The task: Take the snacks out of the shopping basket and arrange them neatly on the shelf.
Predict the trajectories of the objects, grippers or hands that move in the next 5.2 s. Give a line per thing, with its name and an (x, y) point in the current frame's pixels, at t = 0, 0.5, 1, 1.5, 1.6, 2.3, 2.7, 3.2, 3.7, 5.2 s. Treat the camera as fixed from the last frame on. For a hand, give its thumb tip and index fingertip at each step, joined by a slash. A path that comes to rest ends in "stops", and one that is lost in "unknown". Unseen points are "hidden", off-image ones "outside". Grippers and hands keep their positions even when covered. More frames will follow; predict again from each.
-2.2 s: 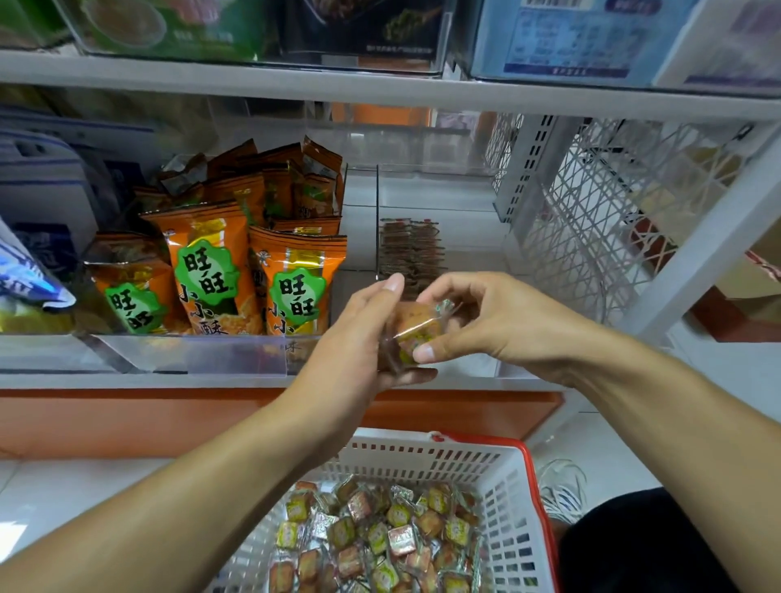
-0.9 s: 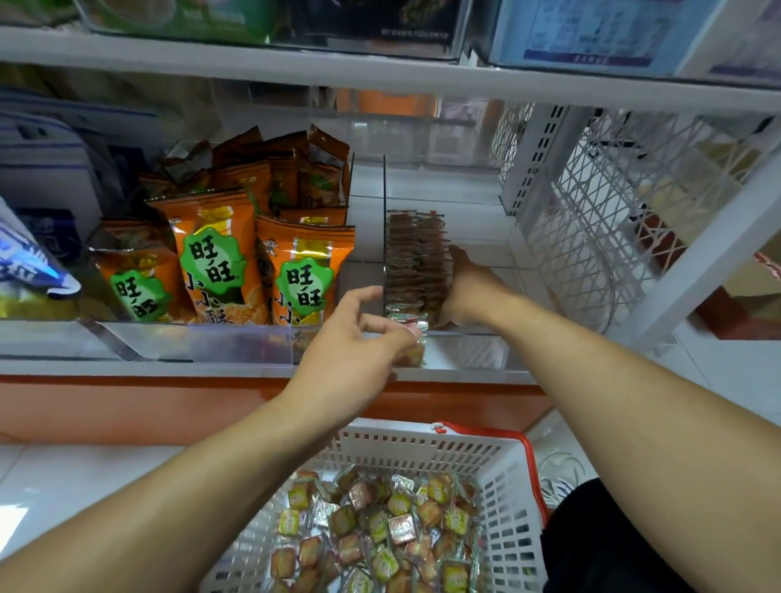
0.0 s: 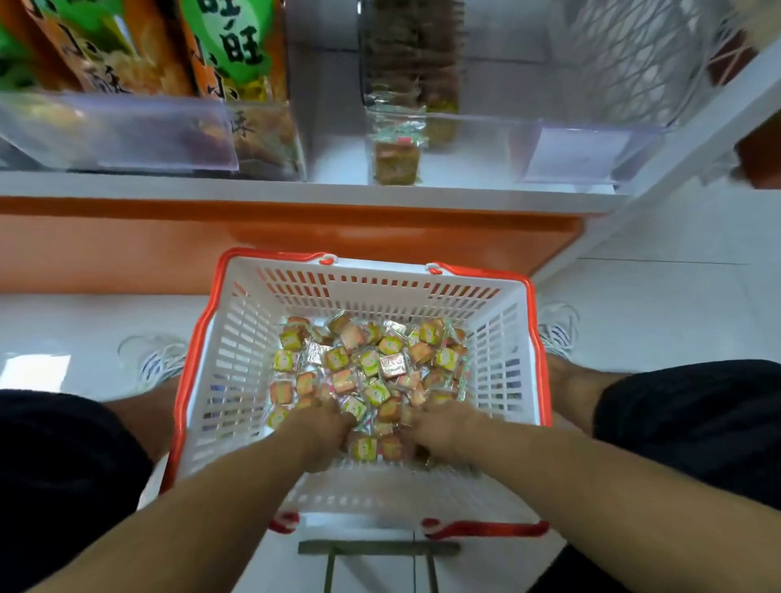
bunch of small wrapped snacks: hidden hidden (412, 442) (416, 342) (423, 303) (396, 46) (405, 27) (411, 48) (420, 83) (371, 36)
left hand: (326, 451)/(347, 427) (336, 437)/(353, 430) (349, 427)/(361, 425) (384, 332)/(406, 332) (399, 300)/(422, 294) outside/(422, 26) (377, 40)/(397, 50) (370, 56)/(390, 81) (392, 100)/(400, 78) outside
right hand: (429, 442)/(414, 430) (431, 447)/(425, 447) (454, 448)/(447, 437) (438, 358)/(449, 336) (442, 316)/(456, 296) (424, 13)/(409, 25) outside (472, 38)/(457, 10) (470, 89)/(412, 45) (380, 56)/(376, 14)

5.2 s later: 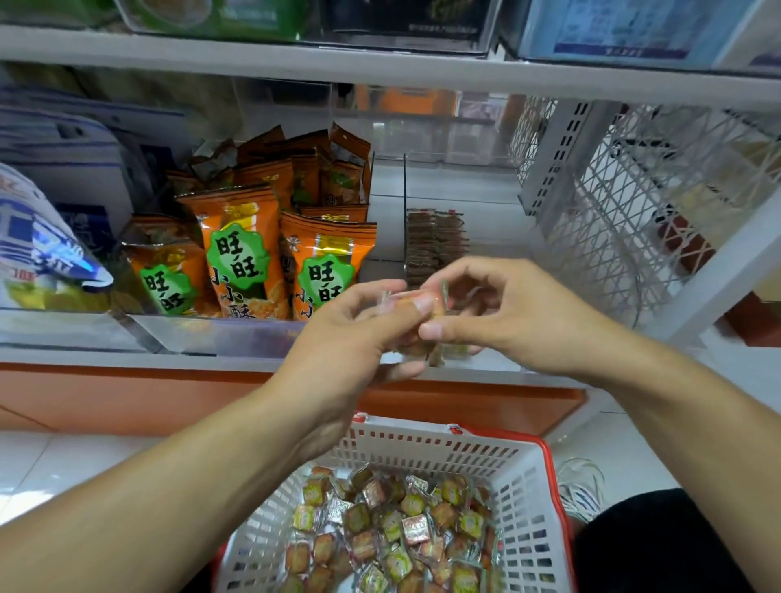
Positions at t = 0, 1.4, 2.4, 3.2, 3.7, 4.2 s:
bunch of small wrapped snacks: (417, 315) (450, 276) (464, 346) (460, 345) stops
left hand: (425, 297)/(415, 284) (408, 283)/(393, 255) (440, 333)/(406, 278) (447, 343)/(410, 276) (376, 479)/(379, 444) outside/(368, 555)
right hand: (425, 336)/(420, 302) (454, 297)/(458, 261) (483, 339)/(484, 329) (476, 319)/(468, 322) (409, 371)/(392, 375) (481, 587)/(444, 543)

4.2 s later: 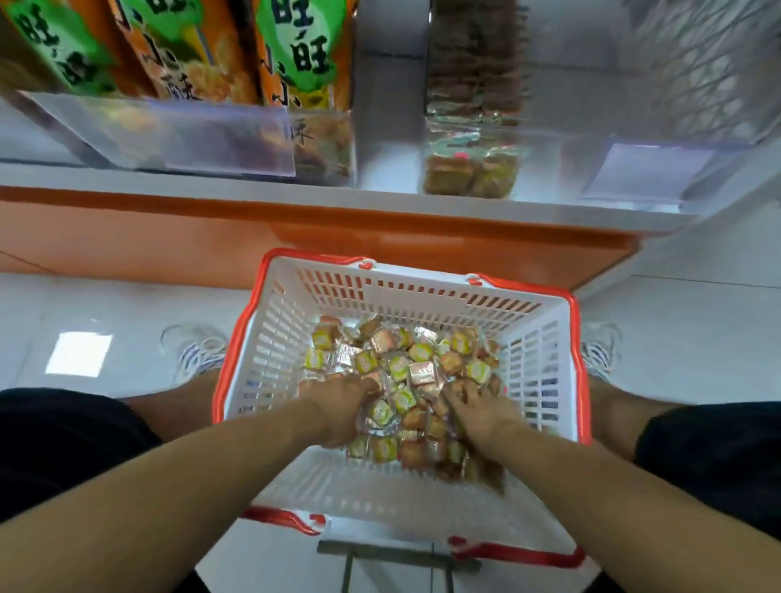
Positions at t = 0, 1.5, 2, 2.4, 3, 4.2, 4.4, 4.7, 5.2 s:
bunch of small wrapped snacks: hidden (449, 272) outside (485, 61) (497, 96) (531, 202) (564, 112) (595, 17) (544, 5)
bunch of small wrapped snacks: hidden (431, 342) (417, 178) (400, 184) (400, 201) (425, 216) (434, 167) (522, 153) (523, 139)
left hand: (355, 423)/(374, 390) (455, 269)/(472, 312) (474, 61)/(528, 96) (452, 100)/(478, 119) (431, 117)/(484, 128) (533, 128)/(495, 214) (516, 46)/(515, 96) (597, 77)/(541, 24) (568, 72)/(533, 51)
right hand: (479, 419)/(448, 384) (431, 289)/(405, 271) outside/(439, 17) (505, 152)/(485, 16) (521, 143)/(512, 78) (526, 241)/(488, 132) (561, 165)/(562, 78) (574, 45)/(595, 1) outside

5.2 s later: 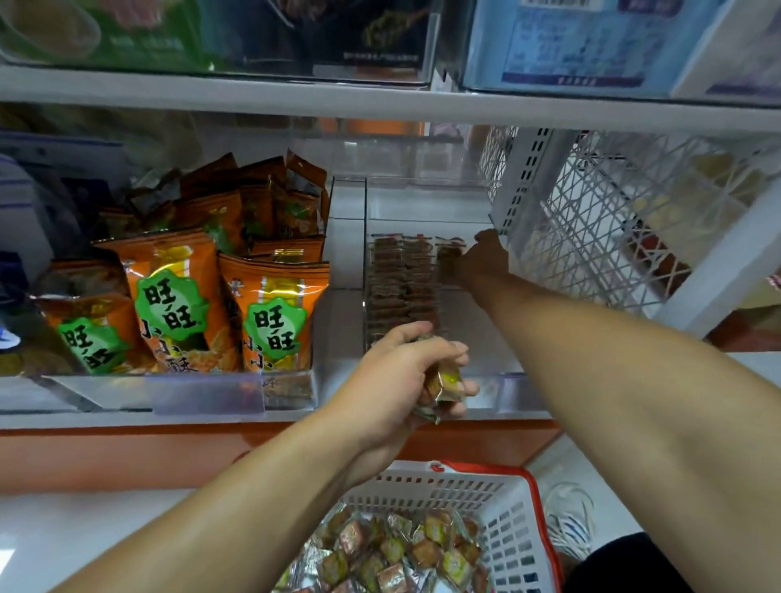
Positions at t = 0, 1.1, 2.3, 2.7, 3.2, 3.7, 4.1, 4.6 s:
bunch of small wrapped snacks: (442, 384) (417, 350) (440, 348) (442, 384) (451, 280) (444, 259) (444, 260) (442, 270)
left hand: (460, 348)/(439, 322) (402, 347)/(439, 335) (407, 342)/(427, 333) (432, 350)/(444, 366) (433, 379)/(420, 310) (447, 380)/(431, 309) (438, 386)/(431, 324) outside/(339, 577)
right hand: (444, 258)/(471, 239) (425, 375)/(416, 314) (456, 371)/(452, 316) (452, 417)/(431, 355) (444, 298)/(455, 273) (437, 275)/(448, 251) (445, 269)/(447, 260) (375, 403)/(363, 424)

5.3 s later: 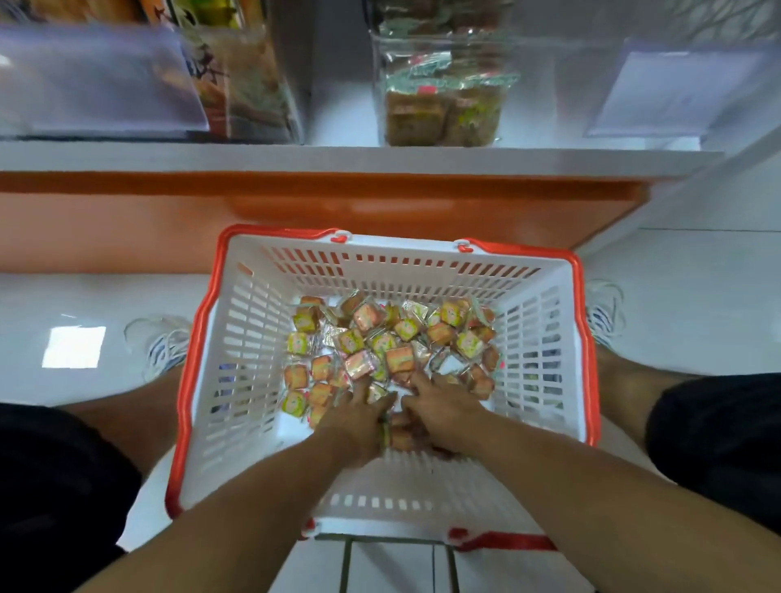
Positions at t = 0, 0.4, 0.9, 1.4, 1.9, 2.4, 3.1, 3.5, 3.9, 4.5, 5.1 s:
bunch of small wrapped snacks: hidden (432, 429) (408, 358) outside outside (462, 12) (477, 88) outside outside outside outside
bunch of small wrapped snacks: hidden (379, 429) (376, 381) outside outside (344, 37) outside outside outside outside outside
left hand: (381, 445)/(393, 389) (366, 430)/(378, 417) (384, 400)/(381, 404) outside outside outside outside outside outside outside outside
right hand: (416, 426)/(406, 404) (431, 427)/(413, 385) (433, 363)/(415, 346) unknown

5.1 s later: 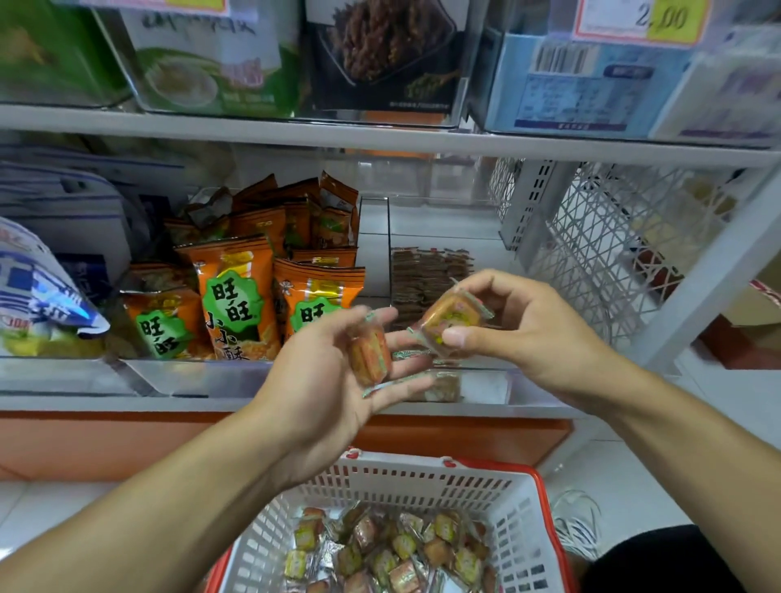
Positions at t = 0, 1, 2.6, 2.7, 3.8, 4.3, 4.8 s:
bunch of small wrapped snacks: (409, 336) (415, 353) (466, 327) (466, 327) hidden hidden hidden
left hand: (361, 303)/(400, 315) (394, 329)/(410, 296) outside outside outside outside outside
right hand: (448, 342)/(446, 312) (423, 375)/(409, 344) (440, 570)/(417, 563) outside unknown

